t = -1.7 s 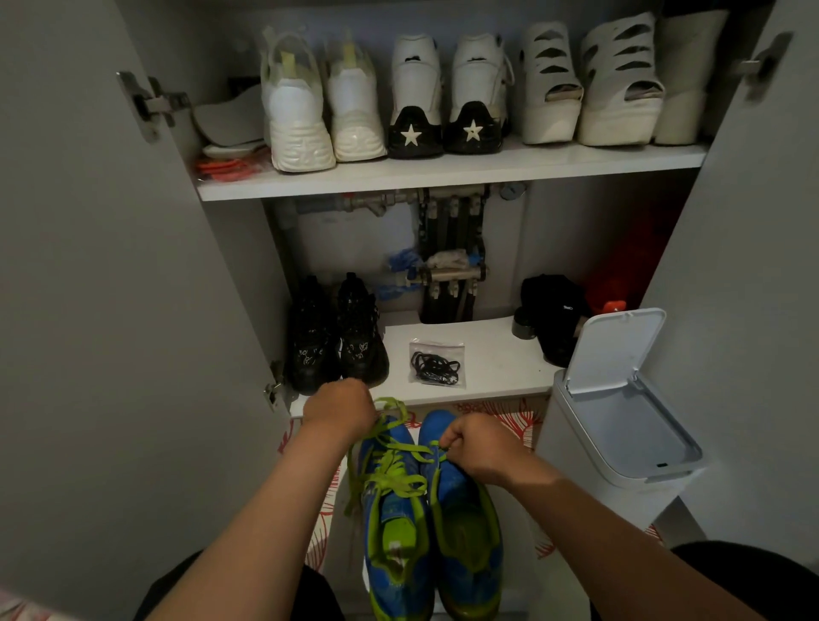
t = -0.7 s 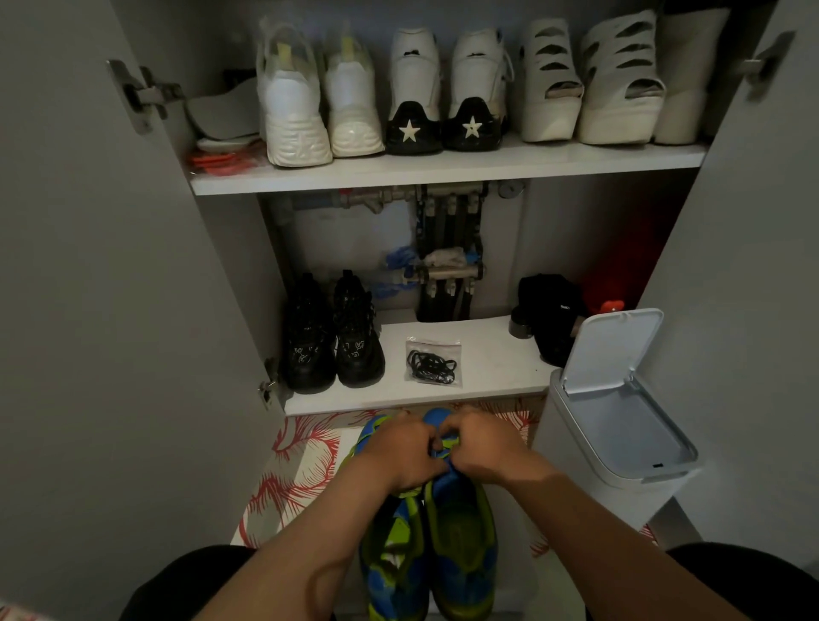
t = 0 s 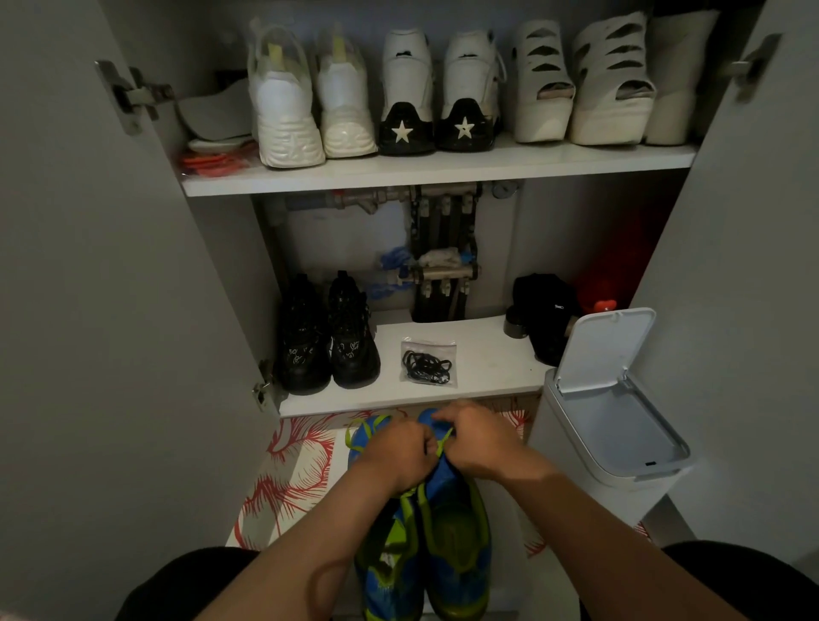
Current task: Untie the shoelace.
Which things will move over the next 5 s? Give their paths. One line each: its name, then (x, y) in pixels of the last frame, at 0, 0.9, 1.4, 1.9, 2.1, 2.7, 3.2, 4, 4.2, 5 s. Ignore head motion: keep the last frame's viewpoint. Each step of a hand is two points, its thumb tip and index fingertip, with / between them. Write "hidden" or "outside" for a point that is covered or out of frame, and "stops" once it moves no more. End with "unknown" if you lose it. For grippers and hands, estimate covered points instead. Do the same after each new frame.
neon green shoelace: (444, 439) (452, 431) (445, 404) (450, 410) (445, 421) (467, 420) (458, 445) (452, 446) (449, 441) (446, 448)
left hand: (430, 448)/(427, 456) (441, 430)/(433, 443) (443, 398)/(452, 400) (439, 436)/(440, 445) (434, 406)/(448, 405) (440, 419)/(453, 410) (441, 443)/(448, 439) (437, 439)/(437, 439) (428, 436)/(428, 419) (442, 438)/(439, 443)
right hand: (450, 444)/(430, 421) (470, 413)/(465, 384) (433, 441)/(448, 453) (460, 385)/(457, 404) (453, 426)/(444, 430) (482, 398)/(479, 410) (468, 453)/(459, 431) (449, 448)/(452, 441) (452, 451)/(451, 432) (464, 464)/(445, 455)

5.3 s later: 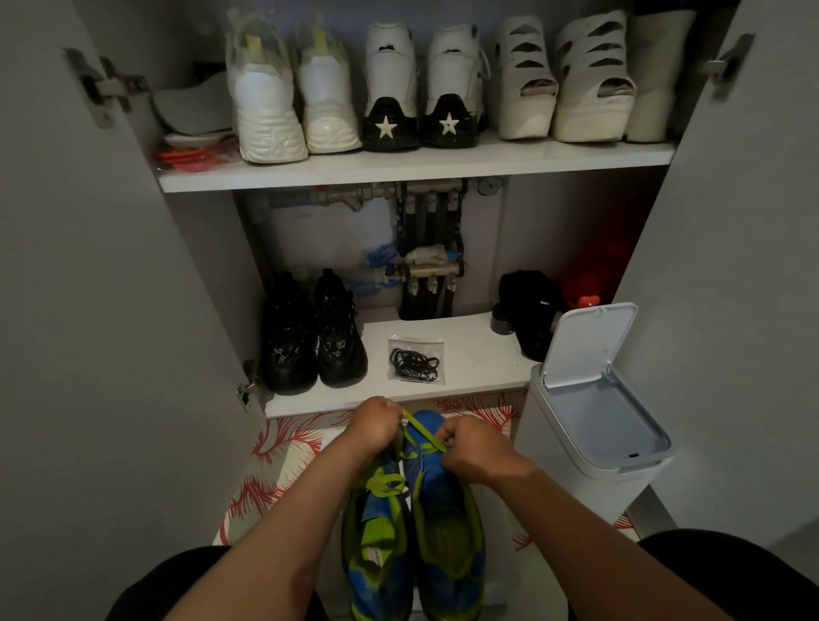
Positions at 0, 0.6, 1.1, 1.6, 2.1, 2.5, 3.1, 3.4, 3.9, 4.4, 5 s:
neon green shoelace: (422, 430) (423, 441) (419, 419) (424, 433) (419, 421) (421, 440) (410, 425) (424, 438) (417, 436) (408, 439) (413, 446)
left hand: (396, 408)/(405, 418) (420, 418)/(420, 428) (399, 395)/(414, 374) (416, 412)/(415, 420) (406, 409)/(420, 384) (418, 419)/(420, 422) (382, 392)/(389, 391) (427, 422)/(433, 418) (392, 407)/(385, 405) (370, 400)/(365, 399) (403, 420)/(406, 412)
right hand: (453, 462)/(438, 456) (432, 439)/(436, 449) (443, 444)/(453, 459) (430, 439)/(434, 452) (426, 436)/(441, 450) (424, 435)/(440, 451) (430, 440)/(443, 452) (431, 435)/(438, 449) (449, 454)/(429, 448) (446, 453)/(430, 444) (434, 443)/(422, 434)

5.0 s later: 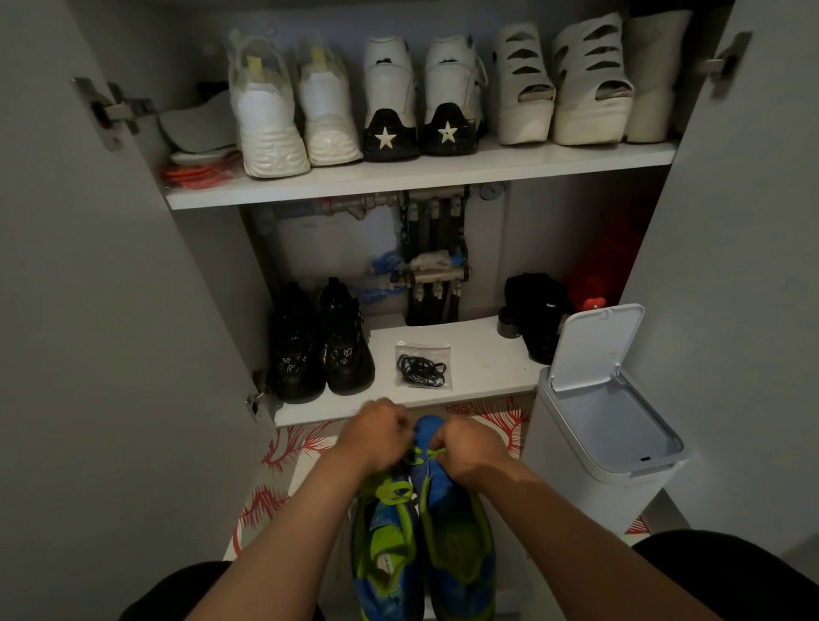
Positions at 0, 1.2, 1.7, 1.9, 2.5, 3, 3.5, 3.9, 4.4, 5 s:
neon green shoelace: (421, 453) (437, 442) (441, 440) (437, 452) (441, 421) (436, 410) (445, 414) (433, 413) (443, 418) (440, 415)
left hand: (409, 427)/(413, 419) (423, 454)/(424, 455) (427, 454)/(424, 462) (427, 455)/(424, 461) (426, 454)/(424, 458) (441, 399)/(432, 412) (431, 437)/(440, 446) (439, 407)/(431, 426) (426, 429)/(436, 413) (441, 430)/(433, 443)
right hand: (442, 449)/(429, 441) (460, 429)/(451, 437) (449, 440)/(430, 410) (438, 450)/(434, 443) (461, 407)/(463, 392) (434, 446)/(432, 452) (455, 388)/(452, 407) (448, 439)/(436, 440) (441, 412)/(445, 429) (452, 430)/(438, 434)

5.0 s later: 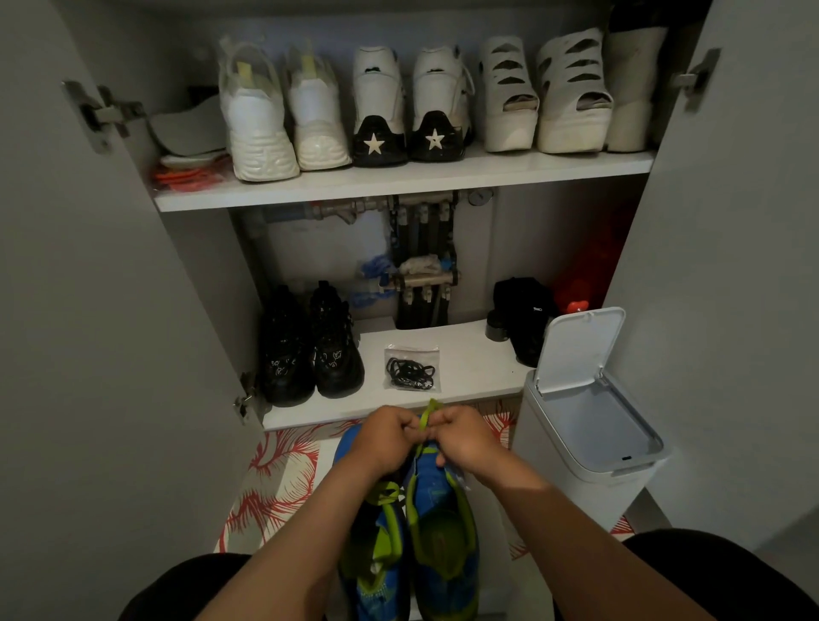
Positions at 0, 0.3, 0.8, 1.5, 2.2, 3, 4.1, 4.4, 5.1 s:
neon green shoelace: (427, 416) (428, 406) (452, 438) (438, 449) (433, 447) (433, 459) (425, 446) (419, 440) (416, 448)
blue and green sneaker: (442, 522) (442, 522) (441, 517) (440, 517) (442, 517) (449, 531) (455, 535) (454, 529) (452, 529)
left hand: (428, 430)/(420, 444) (430, 407)/(430, 401) (424, 441)/(431, 441) (422, 443)/(428, 444) (409, 448)/(408, 444) (410, 454)/(428, 441) (412, 436)/(419, 445) (414, 429)/(424, 424) (408, 433)/(408, 443)
right hand: (439, 431)/(426, 434) (425, 434)/(421, 437) (470, 439)/(469, 435) (457, 449)/(454, 445) (444, 458)/(444, 439) (452, 485)/(436, 452) (439, 469)/(437, 455) (441, 455)/(439, 450) (420, 457)/(428, 451)

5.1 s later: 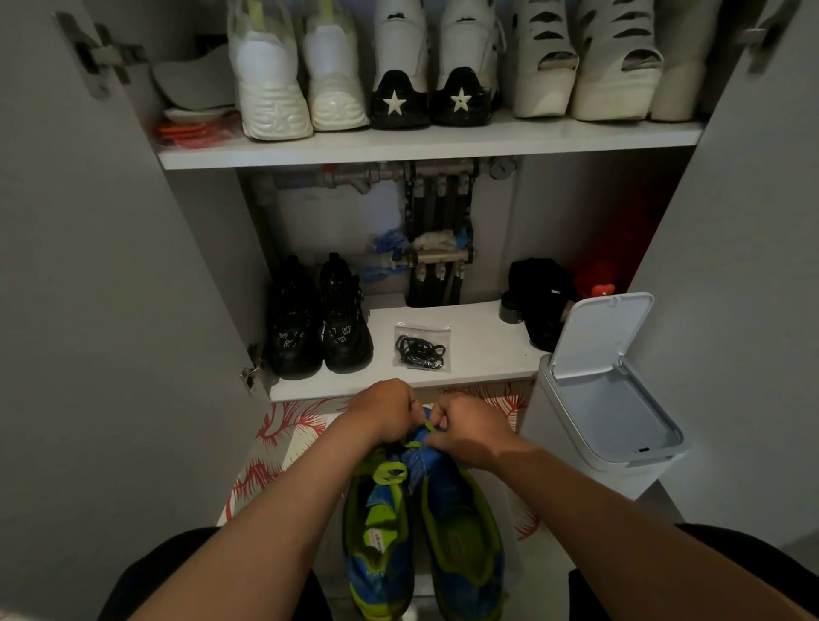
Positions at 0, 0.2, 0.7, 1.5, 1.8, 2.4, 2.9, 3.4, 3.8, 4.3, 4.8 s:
neon green shoelace: (425, 429) (420, 407) (423, 400) (413, 387) (418, 392) (423, 417) (412, 383) (415, 384) (423, 403) (430, 399) (415, 387)
left hand: (418, 414)/(417, 423) (398, 382)/(400, 393) (402, 393)/(413, 356) (376, 356)/(388, 360) (382, 361)/(396, 366) (422, 396)/(421, 402) (365, 342)/(376, 348) (376, 345)/(386, 352) (401, 385)/(419, 350) (409, 378)/(415, 389) (386, 345)/(389, 367)
right hand: (429, 438)/(437, 432) (455, 445)/(440, 429) (453, 420)/(448, 425) (463, 440)/(449, 422) (452, 431)/(449, 427) (430, 413)/(434, 418) (459, 436)/(440, 426) (446, 431)/(438, 433) (435, 408)/(441, 422) (449, 431)/(454, 431) (462, 431)/(455, 438)

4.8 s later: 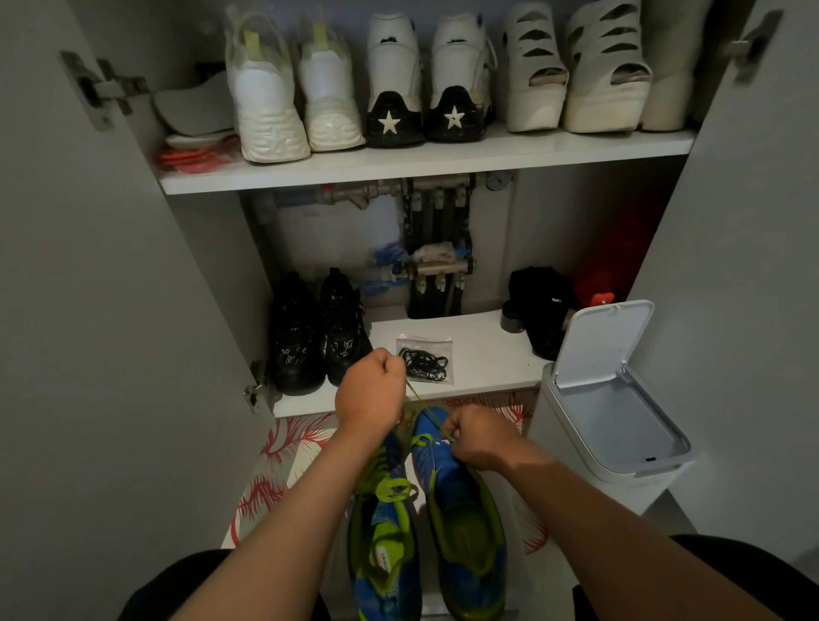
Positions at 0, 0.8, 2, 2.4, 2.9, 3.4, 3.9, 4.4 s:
neon green shoelace: (417, 402) (435, 436) (413, 424) (417, 398) (410, 400) (384, 390) (389, 373) (365, 350)
blue and green sneaker: (463, 515) (466, 514) (459, 523) (462, 527) (462, 527) (457, 527) stops
left hand: (387, 360)/(391, 383) (434, 426)/(428, 433) (412, 434)/(417, 418) (436, 440)/(426, 437) (412, 390)/(419, 410) (377, 365)/(387, 381) (415, 415)/(415, 409) (376, 347)/(395, 360)
right hand: (466, 445)/(460, 452) (444, 438)/(448, 448) (435, 426)/(426, 430) (420, 390)/(418, 396) (440, 427)/(419, 425) (413, 410)/(414, 428) (386, 366)/(386, 379) (417, 431)/(408, 432)

